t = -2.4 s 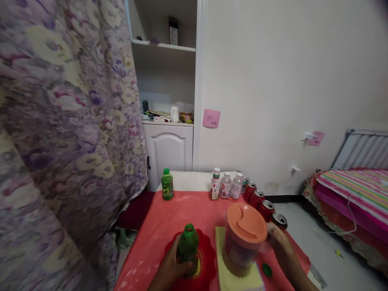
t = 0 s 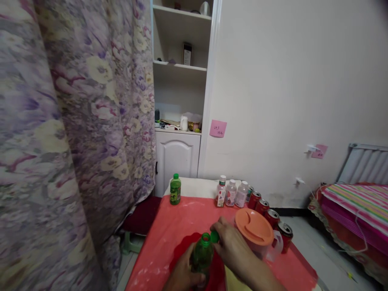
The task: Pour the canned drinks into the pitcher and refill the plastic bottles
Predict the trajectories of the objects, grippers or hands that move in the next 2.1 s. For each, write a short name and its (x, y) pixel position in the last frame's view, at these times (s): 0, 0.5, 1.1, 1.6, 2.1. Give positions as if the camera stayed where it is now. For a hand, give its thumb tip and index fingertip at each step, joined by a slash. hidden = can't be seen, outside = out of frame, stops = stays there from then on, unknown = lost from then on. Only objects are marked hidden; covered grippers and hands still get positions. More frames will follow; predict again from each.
green bottle cap: (215, 236) (208, 237) (206, 238) (207, 239) hidden
left hand: (203, 282)/(205, 245) (204, 282)/(208, 248) (202, 283)/(207, 247) (202, 282)/(205, 253) (202, 283)/(207, 247)
right hand: (219, 246)/(210, 235) (212, 248)/(206, 238) (211, 244)/(205, 241) (208, 239)/(205, 246) (204, 248)/(205, 236)

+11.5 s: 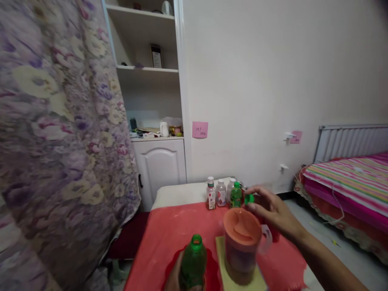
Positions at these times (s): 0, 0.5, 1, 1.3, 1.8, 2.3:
green bottle cap: (249, 200) (276, 261) (270, 260) (272, 261) (272, 266) (272, 266)
left hand: (203, 287)/(197, 252) (203, 274)/(193, 247) (203, 273)/(194, 250) (203, 274)/(193, 251) (202, 275)/(194, 252) (202, 281)/(201, 255)
right hand: (248, 202)/(245, 196) (281, 267)/(283, 266) (279, 270)/(276, 266) (276, 257)/(277, 258) (267, 230)/(262, 240) (261, 227)/(260, 240)

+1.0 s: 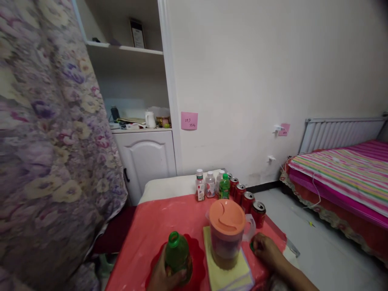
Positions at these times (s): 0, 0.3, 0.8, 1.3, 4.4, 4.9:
green plastic bottle: (177, 257) (177, 255) (176, 256) (179, 256) hidden (181, 264)
clear pitcher with orange lid: (226, 233) (226, 233) (226, 234) (224, 233) (206, 233) (203, 236)
left hand: (185, 267)/(178, 244) (186, 267)/(178, 245) (185, 268)/(178, 245) (184, 275)/(185, 248) unknown
right hand: (260, 254)/(258, 250) (258, 243)/(259, 244) (250, 220)/(245, 229) (245, 217)/(243, 229) (197, 203)/(215, 199) (195, 204)/(213, 200)

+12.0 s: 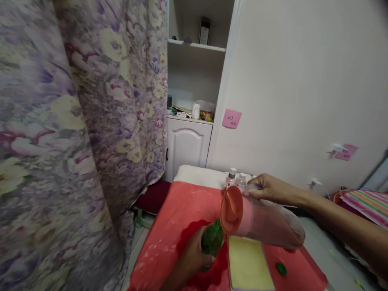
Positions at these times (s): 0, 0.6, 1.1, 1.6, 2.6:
green plastic bottle: hidden (212, 241) (212, 241) (210, 240) (197, 222)
right hand: (243, 194)/(261, 194) (242, 194)/(261, 193) (243, 193)/(261, 194) (251, 195)/(268, 202) (290, 219)/(294, 235)

